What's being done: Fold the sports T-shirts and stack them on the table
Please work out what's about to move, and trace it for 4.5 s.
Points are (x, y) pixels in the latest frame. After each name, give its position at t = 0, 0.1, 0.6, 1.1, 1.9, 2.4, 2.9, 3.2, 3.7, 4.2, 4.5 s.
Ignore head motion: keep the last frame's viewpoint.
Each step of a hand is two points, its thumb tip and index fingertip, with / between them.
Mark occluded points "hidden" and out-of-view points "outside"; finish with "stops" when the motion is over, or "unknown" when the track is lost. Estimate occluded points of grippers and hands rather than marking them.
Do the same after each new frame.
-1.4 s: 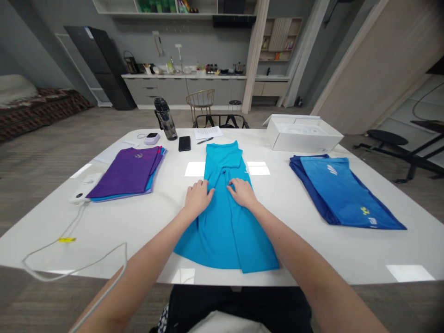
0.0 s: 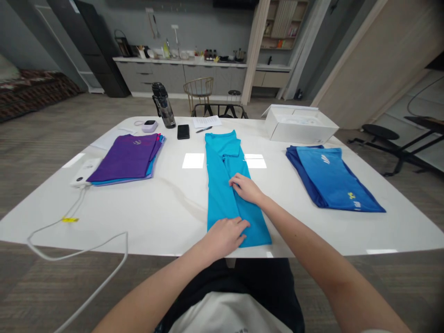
turquoise T-shirt with white print: (231, 187) (231, 187) (232, 187) (232, 187) (227, 164) (228, 146) (225, 154) (226, 153) (225, 152) (224, 148) (225, 148)
left hand: (245, 236)/(249, 228) (248, 239)/(250, 229) (225, 231)/(232, 223) (211, 229)/(221, 236) (220, 162)/(217, 161) (216, 127)/(215, 126) (211, 134)/(210, 131) (214, 136)/(212, 128) (225, 145)/(223, 141) (228, 156)/(227, 151) (228, 156)/(227, 151)
right hand: (233, 184)/(229, 187) (235, 185)/(230, 187) (239, 206)/(234, 200) (265, 225)/(261, 229) (241, 161)/(246, 165) (245, 132)/(243, 133) (236, 133)/(235, 134) (234, 135)/(237, 130) (227, 146)/(228, 141) (229, 145)/(229, 141) (232, 162)/(231, 156)

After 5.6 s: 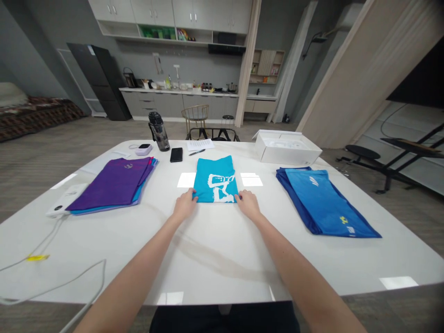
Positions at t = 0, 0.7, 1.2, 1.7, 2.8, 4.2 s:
turquoise T-shirt with white print: (216, 180) (217, 204) (217, 203) (219, 223) (218, 225) (354, 207)
left hand: (196, 197)/(195, 193) (197, 225)/(195, 226) (196, 206)/(192, 198) (198, 213)/(195, 207) (206, 188)/(200, 188) (328, 169)/(317, 165)
right hand: (237, 195)/(239, 200) (241, 228)/(252, 233) (237, 206)/(240, 206) (240, 216)/(248, 220) (227, 187)/(235, 184) (369, 165)/(368, 166)

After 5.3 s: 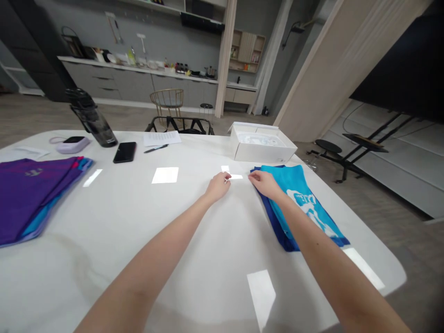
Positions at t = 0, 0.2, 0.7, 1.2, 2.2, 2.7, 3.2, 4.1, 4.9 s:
purple T-shirt with pink sleeve: (28, 196) (28, 196) outside outside (175, 216) (181, 219) (193, 230) (175, 229) (166, 246)
left hand: (227, 181)/(230, 179) (195, 185)/(200, 182) (45, 187)/(45, 178) (8, 188)/(13, 188) (177, 193)/(175, 190) (195, 180)/(192, 171) (212, 187)/(210, 186) (174, 196)/(176, 193) (152, 180)/(155, 178)
right hand: (250, 178)/(249, 178) (205, 186)/(204, 188) (96, 211)/(96, 213) (88, 206)/(94, 212) (198, 202)/(196, 199) (185, 238)/(204, 237) (209, 192)/(218, 198) (176, 215)/(182, 217) (184, 200)/(186, 199)

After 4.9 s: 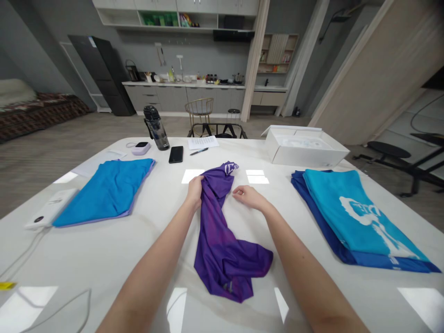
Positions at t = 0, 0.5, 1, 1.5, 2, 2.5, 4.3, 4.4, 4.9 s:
purple T-shirt with pink sleeve: (222, 236) (223, 235) (220, 221) (224, 225) (224, 227) (224, 220) (224, 218) (224, 217) (226, 203)
left hand: (204, 178)/(206, 176) (213, 182)/(215, 182) (201, 178)/(202, 180) (227, 191)/(224, 190) (214, 174)/(216, 179) (166, 174)/(162, 166) (194, 181)/(187, 176) (194, 180)/(187, 174) (192, 171)/(185, 167)
right hand: (231, 198)/(231, 197) (231, 198)/(230, 194) (216, 209)/(216, 206) (231, 196)/(231, 191) (237, 193)/(235, 193) (250, 187)/(247, 185) (255, 188)/(259, 182) (255, 185)/(262, 179) (255, 173)/(261, 167)

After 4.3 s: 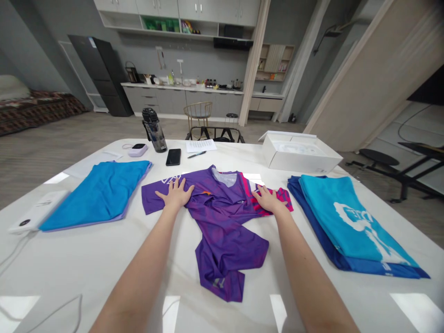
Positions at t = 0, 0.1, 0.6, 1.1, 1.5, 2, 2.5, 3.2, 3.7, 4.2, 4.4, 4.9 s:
purple T-shirt with pink sleeve: (221, 222) (221, 222) (224, 207) (223, 199) (223, 197) (223, 197) (222, 193) (221, 196) (212, 215) (210, 229) (219, 235) (222, 243)
left hand: (192, 185)/(185, 179) (192, 183)/(184, 177) (190, 174)/(182, 170) (185, 171)/(178, 166) (182, 171)/(178, 166) (223, 185)/(219, 177) (221, 185)/(218, 177) (238, 221)/(247, 203) (169, 289)/(177, 293) (181, 301)/(176, 305) (184, 316)/(176, 320) (185, 322)/(174, 326)
right hand: (252, 192)/(256, 186) (253, 190)/(260, 183) (253, 177)/(258, 172) (255, 173)/(261, 168) (257, 172)/(262, 166) (256, 173)/(262, 172) (240, 199)/(245, 195) (244, 219)/(245, 217) (231, 278)/(228, 261) (251, 288)/(253, 272) (274, 314)/(279, 310) (304, 328)/(304, 322)

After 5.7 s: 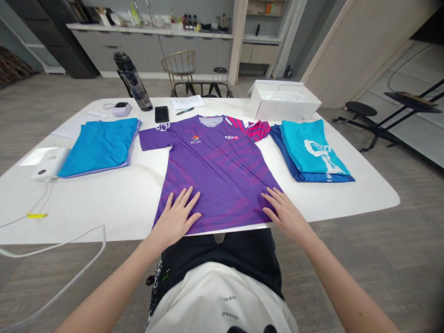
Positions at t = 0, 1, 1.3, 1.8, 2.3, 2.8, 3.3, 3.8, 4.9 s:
left hand: (199, 213)/(201, 193) (191, 130)/(183, 126) (171, 130)/(161, 127) (184, 124)/(176, 119) (190, 123)/(185, 120) (194, 124)/(188, 120) (193, 123)/(188, 118) (209, 128)/(206, 123) (205, 187)/(203, 171)
right hand: (264, 208)/(260, 194) (238, 132)/(241, 128) (252, 126)/(259, 122) (241, 126)/(246, 123) (228, 119)/(234, 116) (229, 117)/(233, 113) (226, 123)/(231, 118) (232, 127)/(235, 122) (229, 183)/(230, 168)

